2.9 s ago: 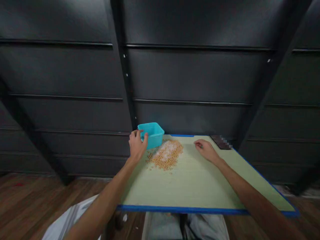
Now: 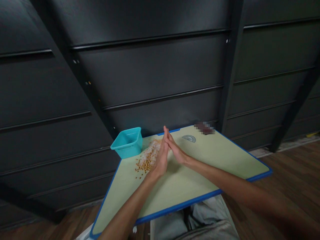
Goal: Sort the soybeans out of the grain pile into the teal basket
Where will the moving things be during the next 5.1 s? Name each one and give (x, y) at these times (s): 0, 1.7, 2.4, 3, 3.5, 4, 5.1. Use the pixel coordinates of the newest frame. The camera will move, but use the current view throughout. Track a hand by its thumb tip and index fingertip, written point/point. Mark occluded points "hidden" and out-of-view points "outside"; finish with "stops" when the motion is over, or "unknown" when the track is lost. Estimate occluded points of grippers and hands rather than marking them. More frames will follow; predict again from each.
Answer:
teal plastic basket: (127, 143) (127, 145) (130, 142) (131, 141) (127, 138) (105, 149) hidden
clear plastic protractor: (189, 139) (187, 136) (185, 136) (180, 140) (181, 141) (176, 132) hidden
left hand: (168, 145)/(167, 132) (122, 145)/(113, 145) (124, 144)/(122, 149) (124, 144)/(124, 146) (110, 146)/(116, 145) (85, 170)/(97, 158) unknown
right hand: (167, 140)/(165, 128) (187, 139)/(187, 131) (184, 137)/(184, 136) (178, 138)/(178, 138) (179, 138)/(179, 137) (175, 136)/(175, 135) unknown

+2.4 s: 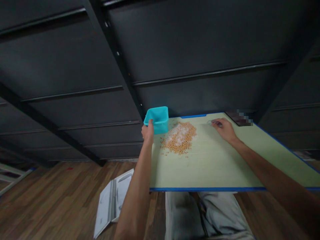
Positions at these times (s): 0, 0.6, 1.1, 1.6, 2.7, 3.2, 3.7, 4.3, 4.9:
teal plastic basket: (157, 120) (159, 120) (155, 116) (144, 124) hidden (175, 219) (167, 236) (173, 223) (196, 229)
clear plastic protractor: (213, 123) (208, 127) (208, 128) (208, 118) hidden hidden outside (180, 146) (175, 144)
left hand: (151, 121)/(148, 126) (152, 121)/(151, 123) (140, 121)/(144, 121) (128, 140)/(134, 130) unknown

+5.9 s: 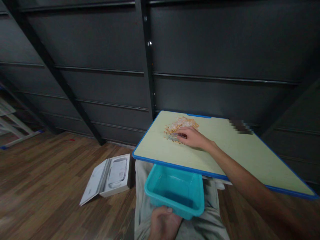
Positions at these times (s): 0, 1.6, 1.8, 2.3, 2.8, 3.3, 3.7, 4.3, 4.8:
teal plastic basket: (175, 190) (167, 185) (169, 185) (170, 186) (170, 186) (145, 178) (140, 173) stops
clear plastic protractor: (174, 136) (166, 155) (171, 150) (180, 159) (168, 151) (164, 150) (155, 148) (142, 150) (138, 158)
left hand: (170, 212)/(171, 190) (164, 206)/(165, 181) (167, 207)/(167, 189) unknown
right hand: (178, 137)/(174, 137) (170, 155)/(166, 153) (176, 150)/(174, 150) (182, 160)/(182, 157) (170, 150)/(168, 150) (168, 149)/(163, 148) (157, 148)/(153, 145) (141, 152)/(137, 149) (143, 161)/(137, 157)

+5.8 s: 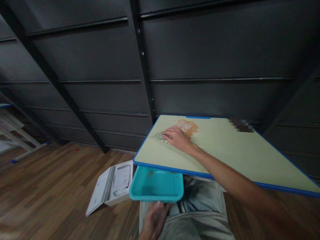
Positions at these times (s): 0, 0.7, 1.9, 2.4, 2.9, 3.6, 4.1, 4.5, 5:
teal plastic basket: (158, 184) (158, 183) (158, 184) (163, 185) (170, 187) stops
clear plastic protractor: (161, 137) (160, 140) (158, 148) (160, 138) (174, 132) stops
left hand: (158, 202)/(156, 190) (154, 197)/(159, 184) (156, 198)/(161, 189) (160, 198)/(163, 192) (171, 208)/(171, 199) (172, 206)/(172, 200) (172, 206)/(170, 204) (172, 206)/(170, 201) (172, 206)/(171, 198)
right hand: (163, 137)/(162, 136) (162, 140)/(160, 140) (161, 147)/(159, 149) (165, 135)/(162, 137) (178, 133)/(175, 133) stops

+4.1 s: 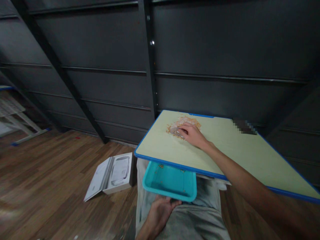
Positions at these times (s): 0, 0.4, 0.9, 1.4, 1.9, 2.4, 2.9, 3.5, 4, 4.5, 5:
teal plastic basket: (170, 180) (170, 180) (170, 180) (171, 181) (170, 181) (168, 180) (159, 176) (161, 177) (165, 179) (170, 181) (171, 182)
clear plastic protractor: (176, 131) (176, 130) (176, 130) (176, 132) (175, 132) (173, 136) (167, 147) (166, 148) (163, 155) (173, 153) (169, 150)
left hand: (169, 198)/(168, 197) (169, 198)/(168, 194) (170, 199)/(169, 192) (170, 198)/(170, 190) (169, 198)/(169, 191) (167, 197)/(166, 191) (160, 192)/(158, 189) (161, 194)/(159, 192) (164, 195)/(164, 187) (168, 198)/(168, 191) (169, 200)/(170, 189)
right hand: (180, 131)/(177, 131) (180, 130)/(178, 131) (179, 130)/(177, 131) (179, 132)/(177, 132) (178, 133)/(175, 133) (176, 136)/(174, 138) (170, 146)/(167, 149) (170, 149)/(167, 150) (168, 154)/(164, 153) (176, 153)/(177, 154) (173, 151)/(171, 151)

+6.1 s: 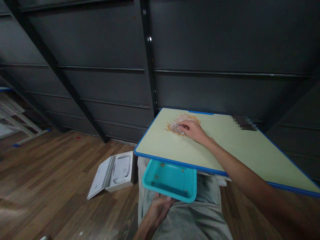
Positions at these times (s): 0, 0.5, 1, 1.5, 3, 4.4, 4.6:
teal plastic basket: (170, 179) (170, 180) (170, 180) (171, 181) (168, 179) (157, 174) (156, 174)
clear plastic protractor: (177, 127) (176, 128) (175, 128) (174, 129) (168, 136) (158, 140) (151, 144)
left hand: (169, 199)/(169, 187) (170, 199)/(171, 184) (170, 199)/(173, 182) (171, 200)/(174, 184) (167, 197)/(167, 185) (157, 190)/(156, 179) (156, 189)/(155, 179)
right hand: (180, 128)/(178, 127) (179, 128)/(177, 127) (178, 129)/(176, 128) (177, 130)/(175, 129) (172, 137)/(170, 136) (160, 139)/(159, 139) (155, 142)/(154, 143)

